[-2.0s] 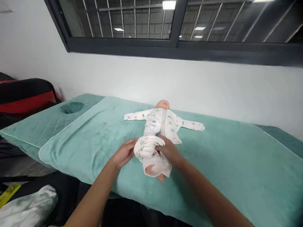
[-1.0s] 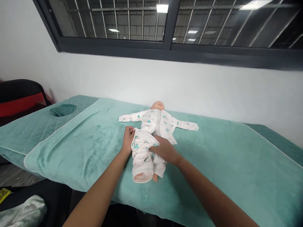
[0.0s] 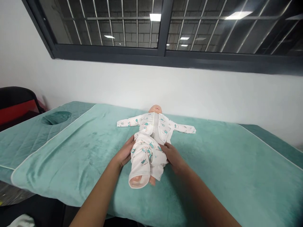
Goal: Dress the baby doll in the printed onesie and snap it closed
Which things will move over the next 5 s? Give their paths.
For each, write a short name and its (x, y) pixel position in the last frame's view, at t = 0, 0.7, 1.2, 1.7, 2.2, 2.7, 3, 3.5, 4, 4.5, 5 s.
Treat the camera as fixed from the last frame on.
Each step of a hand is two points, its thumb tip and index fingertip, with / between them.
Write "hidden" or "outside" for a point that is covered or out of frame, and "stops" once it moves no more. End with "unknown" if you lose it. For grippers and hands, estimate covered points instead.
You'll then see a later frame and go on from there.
white printed baby pants: (147, 158) (156, 165) (156, 165) (153, 166) (154, 168) (154, 165) (155, 159) (153, 155) (153, 150) (155, 150) (155, 152)
left hand: (142, 140)/(144, 135) (153, 138)/(148, 131) (128, 129)/(127, 132) (144, 146)/(143, 144) (139, 151)/(141, 148) (144, 152)/(140, 153) (142, 138)/(139, 141) (145, 126)/(143, 129) (146, 119)/(145, 122) (146, 123)/(144, 126) (145, 132)/(146, 131)
right hand: (159, 144)/(157, 144) (161, 134)/(163, 134) (193, 143)/(194, 143) (164, 157)/(165, 157) (165, 159)/(169, 158) (165, 144)/(166, 146) (164, 134)/(164, 136) (163, 128)/(166, 131) (163, 121)/(162, 122) (164, 121)/(167, 125) (169, 132)/(169, 132)

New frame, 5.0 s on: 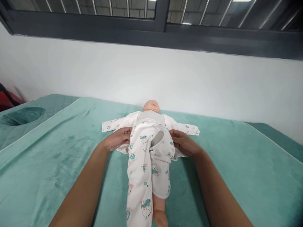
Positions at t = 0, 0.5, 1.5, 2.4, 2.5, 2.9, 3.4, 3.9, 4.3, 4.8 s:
white printed baby pants: (149, 165) (147, 162) (148, 166) (147, 160) (147, 160) (149, 160) (148, 160) (149, 160) (151, 159) (152, 159)
left hand: (136, 138)/(137, 136) (137, 132)/(135, 132) (135, 132)/(134, 130) (133, 120)/(135, 123) (133, 120)/(134, 123) (130, 123)/(133, 121) (133, 133)/(135, 134) (140, 134)/(142, 132) (140, 130)/(141, 128) (140, 129)/(139, 127)
right hand: (167, 138)/(167, 138) (165, 136)/(168, 138) (165, 133)/(167, 129) (155, 116)/(156, 119) (154, 114)/(156, 117) (152, 115)/(155, 117) (164, 130)/(164, 133) (162, 135)/(159, 130) (162, 133)/(158, 127) (163, 130)/(162, 129)

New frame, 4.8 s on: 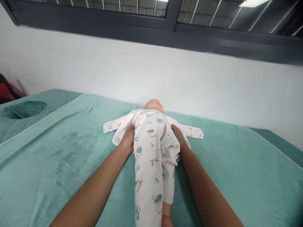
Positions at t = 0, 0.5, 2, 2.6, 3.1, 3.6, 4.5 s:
white printed baby pants: (155, 160) (153, 159) (149, 172) (151, 172) (150, 174) (147, 175) (151, 168)
left hand: (145, 129)/(144, 127) (145, 130)/(144, 126) (133, 126)/(136, 124) (133, 129)/(136, 127) (135, 123)/(136, 125) (137, 125)/(136, 126) (134, 124)/(130, 130)
right hand: (167, 131)/(167, 130) (168, 131)/(168, 130) outside outside outside outside (145, 112)/(147, 113)

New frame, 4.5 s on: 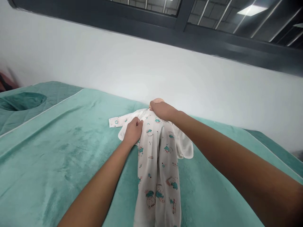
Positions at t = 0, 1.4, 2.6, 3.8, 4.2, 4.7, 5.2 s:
white printed baby pants: (158, 164) (156, 163) (156, 164) (164, 164) (158, 165) (155, 186) (155, 186)
white printed baby shirt: (156, 129) (156, 129) (156, 129) (156, 129) (156, 129) (156, 129) (159, 135)
left hand: (141, 121)/(138, 127) (145, 117)/(146, 118) (140, 117)/(145, 114) (145, 147)/(148, 146) (138, 158)/(139, 163) (127, 152)/(133, 152) (122, 137)/(123, 135)
right hand: (151, 110)/(153, 110) (173, 124)/(171, 123) (173, 126)/(172, 127) (170, 160)/(165, 151) (170, 162)/(163, 159) (182, 169)/(177, 170) (190, 147)/(192, 151)

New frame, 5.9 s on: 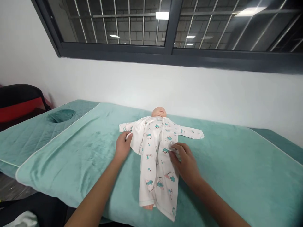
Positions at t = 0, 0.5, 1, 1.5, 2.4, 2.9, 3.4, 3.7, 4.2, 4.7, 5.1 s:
left hand: (132, 134)/(133, 134) (164, 144)/(166, 145) (158, 119)/(162, 116) (162, 115)/(162, 116) (163, 116)/(162, 117) (162, 116)/(162, 116) (161, 115)/(161, 114) (159, 117)/(161, 115) (158, 118)/(161, 118) (160, 121)/(162, 122) (163, 123)/(162, 126)
right hand: (171, 152)/(170, 149) (172, 153)/(172, 159) (162, 118)/(165, 122) (165, 115)/(164, 118) (163, 117)/(162, 118) (164, 121)/(161, 119) (165, 120)/(162, 117) (165, 121)/(163, 120) (165, 121)/(163, 117) (163, 122)/(166, 126) (165, 123)/(165, 126)

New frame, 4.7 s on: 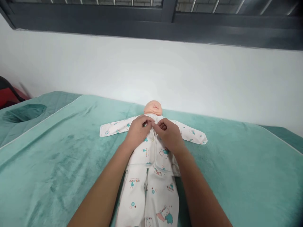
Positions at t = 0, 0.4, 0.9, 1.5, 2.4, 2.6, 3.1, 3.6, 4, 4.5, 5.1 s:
left hand: (152, 122)/(155, 124) (156, 127)/(155, 130) (156, 126)/(155, 128) (156, 126)/(154, 128) (153, 131)/(154, 126) (152, 131)/(154, 127) (156, 129)/(152, 127) (155, 131)/(154, 127) (152, 125)/(157, 125) (152, 129)/(155, 131) (140, 122)/(139, 125)
right hand: (156, 124)/(160, 130) (159, 126)/(159, 129) (158, 125)/(158, 128) (159, 127)/(158, 128) (155, 133)/(157, 128) (155, 133)/(157, 129) (157, 131)/(157, 128) (157, 127)/(157, 129) (157, 128)/(157, 128) (162, 126)/(162, 123) (196, 131)/(198, 131)

